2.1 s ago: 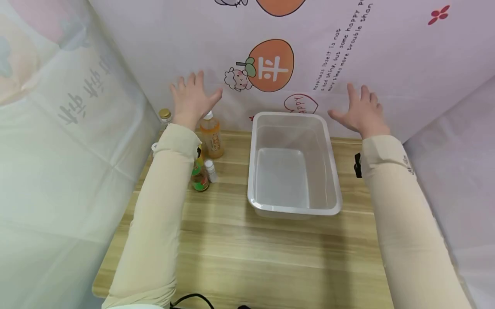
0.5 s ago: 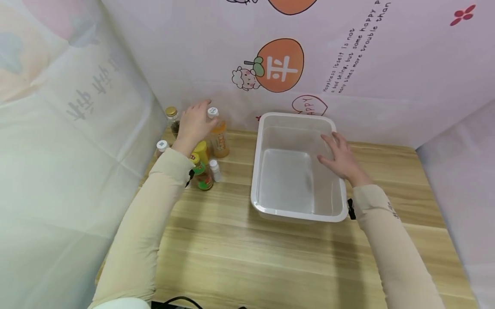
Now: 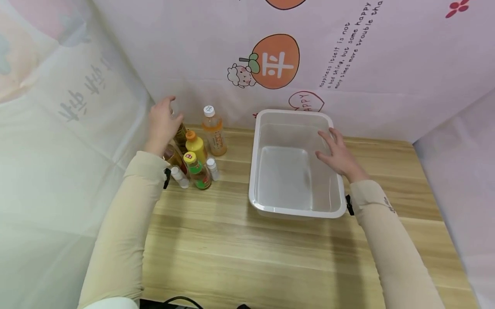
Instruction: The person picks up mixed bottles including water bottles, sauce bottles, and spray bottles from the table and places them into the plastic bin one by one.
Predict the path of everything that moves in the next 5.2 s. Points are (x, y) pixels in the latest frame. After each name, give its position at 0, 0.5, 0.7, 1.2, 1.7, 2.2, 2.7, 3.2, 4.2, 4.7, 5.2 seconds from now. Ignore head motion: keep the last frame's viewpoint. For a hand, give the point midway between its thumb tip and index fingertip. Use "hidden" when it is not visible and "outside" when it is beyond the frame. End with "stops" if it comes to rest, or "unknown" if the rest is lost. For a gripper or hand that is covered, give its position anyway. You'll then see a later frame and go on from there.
gold-capped olive oil bottle: (180, 134) (180, 134) (180, 134) (180, 134) (180, 134) (178, 129) (178, 130) (179, 131) (161, 112) (165, 91) (213, 86)
left hand: (183, 104) (171, 108) (167, 109) (165, 111) (169, 108) (173, 109) (173, 111) (173, 112) (147, 83) (141, 48) (182, 34)

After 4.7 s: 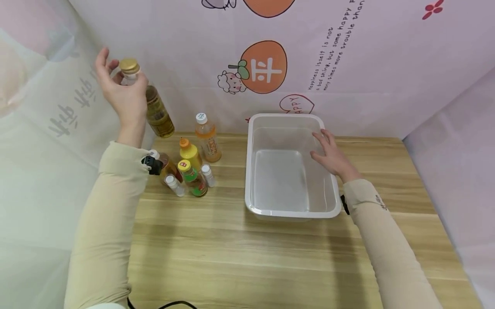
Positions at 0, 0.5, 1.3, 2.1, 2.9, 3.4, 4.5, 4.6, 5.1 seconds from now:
gold-capped olive oil bottle: (152, 105) (191, 99) (253, 97) (269, 128) (263, 135) stops
left hand: (130, 60) (170, 46) (255, 45) (279, 89) (269, 103) (268, 106) (267, 113) stops

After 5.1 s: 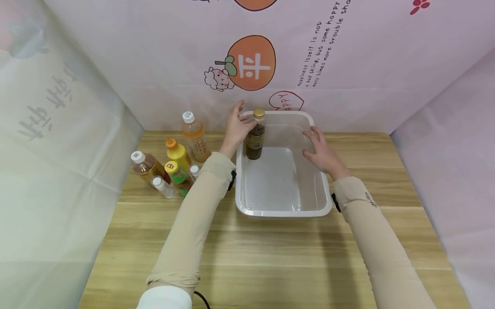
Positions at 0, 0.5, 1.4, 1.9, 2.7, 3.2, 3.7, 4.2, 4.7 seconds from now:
white-capped orange drink bottle: (195, 138) (195, 138) (195, 138) (195, 138) (195, 138) (195, 138) (204, 137) stops
left hand: (255, 111) (250, 107) (239, 93) (218, 90) (190, 104) (189, 108) (192, 111) (195, 112) (196, 114)

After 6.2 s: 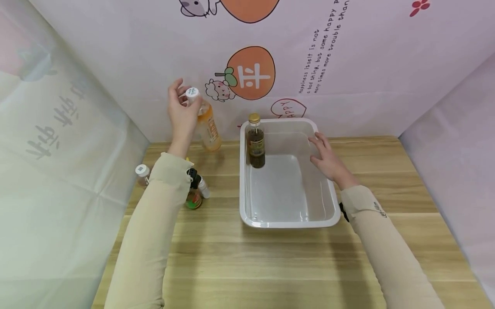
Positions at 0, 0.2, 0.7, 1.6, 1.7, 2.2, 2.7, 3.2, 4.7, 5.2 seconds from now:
white-capped orange drink bottle: (205, 122) (208, 118) (217, 111) (253, 110) (258, 113) (273, 128) (273, 139) (275, 141) (277, 149) (276, 149)
left hand: (196, 87) (200, 82) (210, 70) (252, 59) (259, 62) (282, 86) (284, 101) (282, 107) (283, 124) (282, 125)

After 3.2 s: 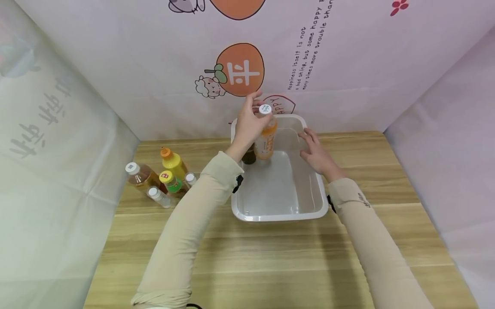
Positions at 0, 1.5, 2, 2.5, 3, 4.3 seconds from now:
left hand: (272, 103) (273, 120) (272, 121) (272, 119) (270, 120) (258, 104)

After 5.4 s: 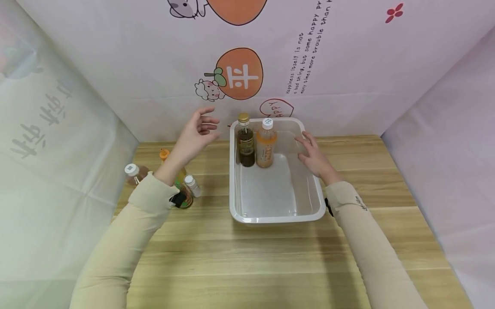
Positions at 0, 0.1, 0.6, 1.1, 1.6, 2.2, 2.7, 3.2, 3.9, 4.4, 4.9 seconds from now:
green-labeled bottle with yellow cap: (181, 194) (181, 194) (181, 194) (181, 194) (181, 194) (178, 191) (178, 190) (178, 191) (179, 190) (178, 189) (171, 181)
left hand: (221, 120) (218, 123) (202, 141) (189, 152) (177, 165) (175, 172) (177, 173) (175, 172) (175, 173) (173, 169) (161, 157)

